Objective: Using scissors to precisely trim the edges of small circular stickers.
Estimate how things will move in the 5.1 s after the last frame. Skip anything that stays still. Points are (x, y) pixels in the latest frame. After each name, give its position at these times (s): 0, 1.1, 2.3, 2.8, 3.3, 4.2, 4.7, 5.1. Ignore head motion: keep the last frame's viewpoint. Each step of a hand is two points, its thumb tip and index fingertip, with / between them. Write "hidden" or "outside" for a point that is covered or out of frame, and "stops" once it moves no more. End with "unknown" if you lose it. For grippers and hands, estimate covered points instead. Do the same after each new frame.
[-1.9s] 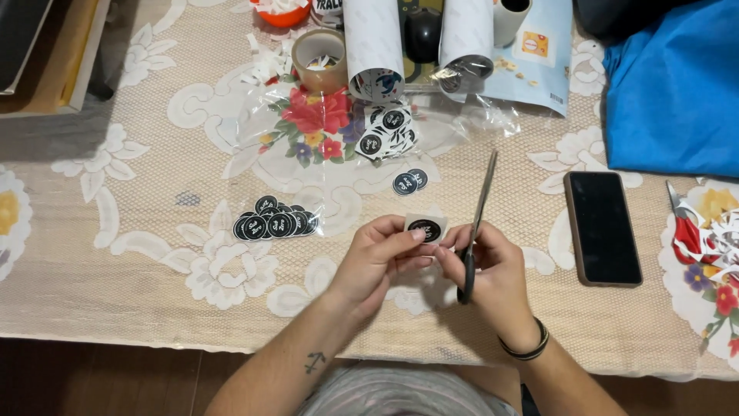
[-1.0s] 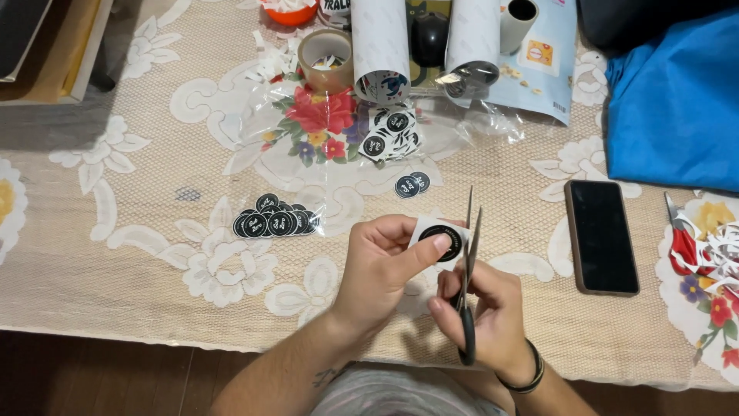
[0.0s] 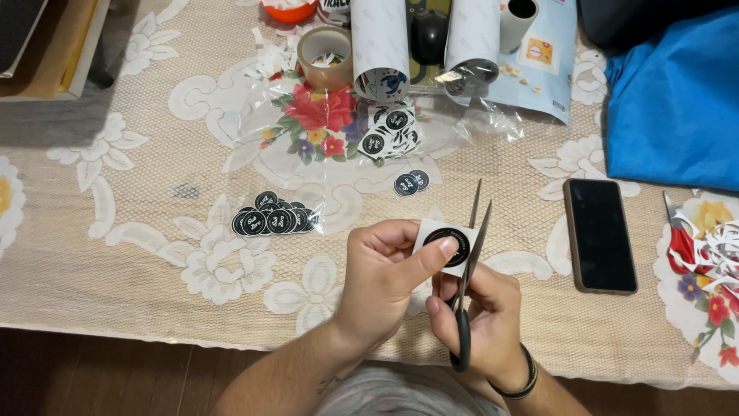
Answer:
black-handled scissors: (464, 281) (472, 285) (475, 288) (472, 280) (474, 283) (477, 285) (478, 288) (481, 292)
left hand: (456, 243)/(448, 268) (461, 256)/(458, 268) (461, 254)/(431, 267) (465, 245)/(460, 273) (467, 250)/(459, 278) (473, 250)/(465, 282) (467, 250)/(455, 260) (468, 255)/(451, 265)
right hand: (429, 297)/(447, 303) (437, 301)/(459, 312) (444, 305)/(462, 318) (439, 295)/(460, 310) (440, 300)/(457, 303) (442, 299)/(467, 312) (448, 305)/(467, 315) (452, 308)/(467, 320)

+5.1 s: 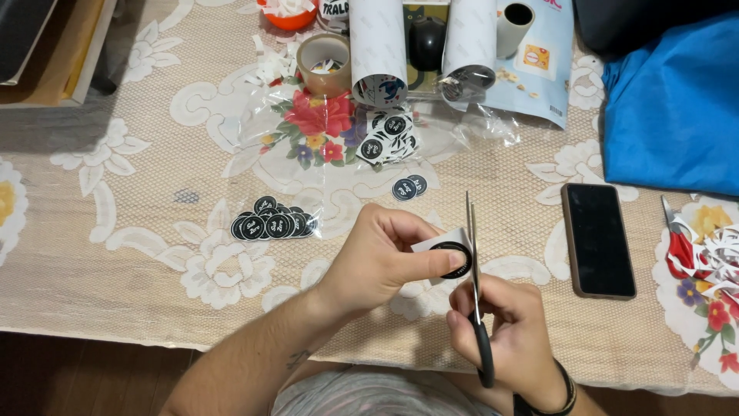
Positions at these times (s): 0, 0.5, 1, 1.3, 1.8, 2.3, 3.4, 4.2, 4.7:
left hand: (463, 259)/(447, 269) (466, 261)/(461, 261) (468, 253)/(458, 283) (470, 250)/(458, 283) (468, 254)/(459, 275) (465, 259)/(437, 270) (468, 257)/(464, 277) (468, 264)/(464, 268) (465, 267)/(465, 264)

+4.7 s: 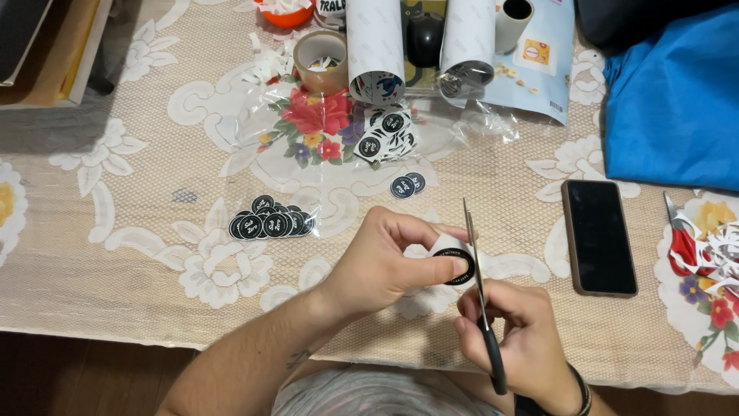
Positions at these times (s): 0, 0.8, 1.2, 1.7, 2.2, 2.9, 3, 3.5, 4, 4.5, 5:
black-handled scissors: (483, 300) (481, 304) (467, 266) (466, 264) (470, 268) (474, 276) (475, 278) (474, 284) (474, 280) (475, 278) (476, 284)
round black sticker: (453, 266) (447, 266) (444, 223) (441, 234) (446, 237) (447, 242) (446, 243) (444, 248) (448, 244) (448, 247) (448, 252)
left hand: (463, 265)/(463, 262) (461, 267)/(449, 272) (461, 227)/(456, 250) (455, 235)/(446, 256) (458, 240)/(452, 258) (459, 248)/(456, 246) (460, 249)/(455, 247) (455, 255)/(459, 246) (457, 243)/(461, 237) (457, 247)/(452, 251) (459, 252)/(441, 264)
right hand: (455, 316)/(473, 329) (457, 323)/(480, 336) (433, 282)/(453, 294) (430, 280)/(452, 289) (439, 282)/(458, 294) (448, 296)/(463, 305) (447, 297)/(464, 306) (450, 304)/(466, 316) (441, 297)/(465, 309) (441, 295)/(459, 300) (447, 303)/(462, 312)

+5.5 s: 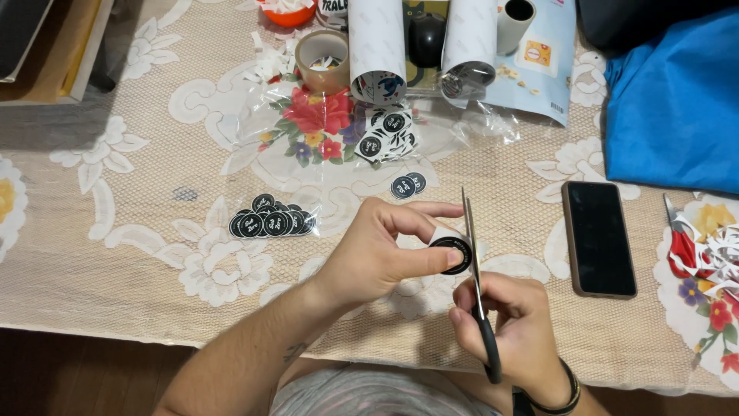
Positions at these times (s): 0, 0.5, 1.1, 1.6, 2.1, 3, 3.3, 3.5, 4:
left hand: (460, 257)/(431, 267) (459, 265)/(431, 270) (460, 243)/(461, 236) (462, 250)/(460, 262) (463, 252)/(460, 264) (462, 256)/(459, 250) stops
right hand: (451, 309)/(464, 321) (454, 319)/(473, 331) (442, 300)/(457, 309) (441, 301)/(457, 305) (444, 302)/(461, 308) (450, 308)/(462, 317) (451, 311)/(467, 325) (451, 314)/(472, 329) (445, 303)/(463, 313)

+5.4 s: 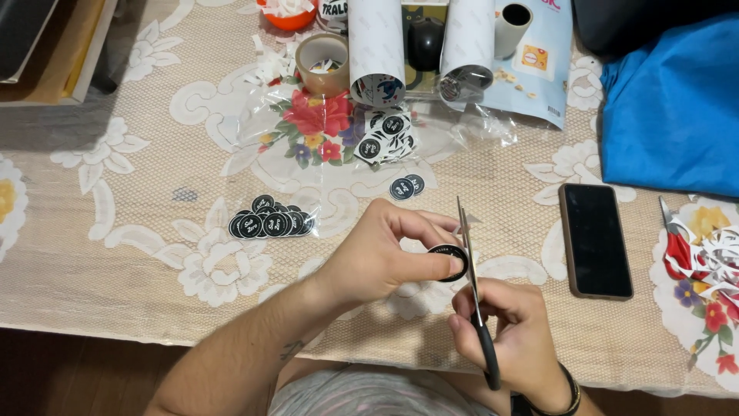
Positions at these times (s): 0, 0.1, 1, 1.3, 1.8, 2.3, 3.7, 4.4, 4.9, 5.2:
black-handled scissors: (476, 296) (476, 296) (491, 263) (468, 246) (508, 240) (649, 276) (464, 285) (457, 282) (459, 285) (461, 286)
round black sticker: (447, 263) (446, 263) (448, 246) (420, 219) (416, 219) (416, 222) (440, 250) stops
white sticker backing offcut: hidden hidden (459, 278) (441, 278) (469, 269) hidden hidden hidden hidden hidden
left hand: (457, 266)/(458, 257) (457, 264)/(458, 257) (457, 249)/(457, 242) (428, 226)/(428, 217) (418, 218)/(420, 215) (421, 220)/(419, 223) (451, 242)/(456, 259) stops
right hand: (448, 315)/(464, 329) (450, 314)/(465, 328) (462, 282)/(470, 262) (453, 272)/(461, 268) (489, 267)/(495, 255) (612, 255)/(632, 252) (420, 304)/(446, 316) (418, 296)/(441, 305) (420, 298)/(443, 306) (425, 299)/(446, 312)

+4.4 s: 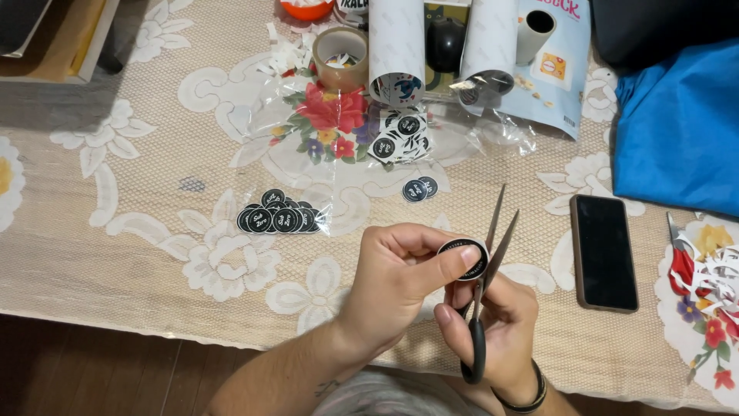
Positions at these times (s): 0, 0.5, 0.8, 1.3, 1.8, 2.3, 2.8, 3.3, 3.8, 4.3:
black-handled scissors: (479, 291) (480, 295) (483, 296) (487, 305) (492, 308) stops
round black sticker: (462, 260) (462, 262) (462, 261) (464, 273) (468, 275) (469, 278) (465, 280) (476, 272) (476, 282) (472, 280)
left hand: (478, 252)/(479, 271) (479, 254)/(478, 272) (480, 255)/(480, 269) (483, 268)/(482, 280) (487, 273)/(486, 282) (484, 278)/(483, 273) (479, 280)/(473, 275) (486, 267)/(488, 268) (488, 280)/(492, 284) (483, 276)/(483, 275)
right hand: (439, 304)/(461, 313) (441, 305)/(462, 315) (446, 307)/(465, 321) (451, 315)/(469, 324) (456, 319)/(472, 328) (460, 322)/(473, 328) (462, 329)/(481, 340) (460, 317)/(481, 333) (463, 321)/(479, 332) (463, 324)/(479, 333)

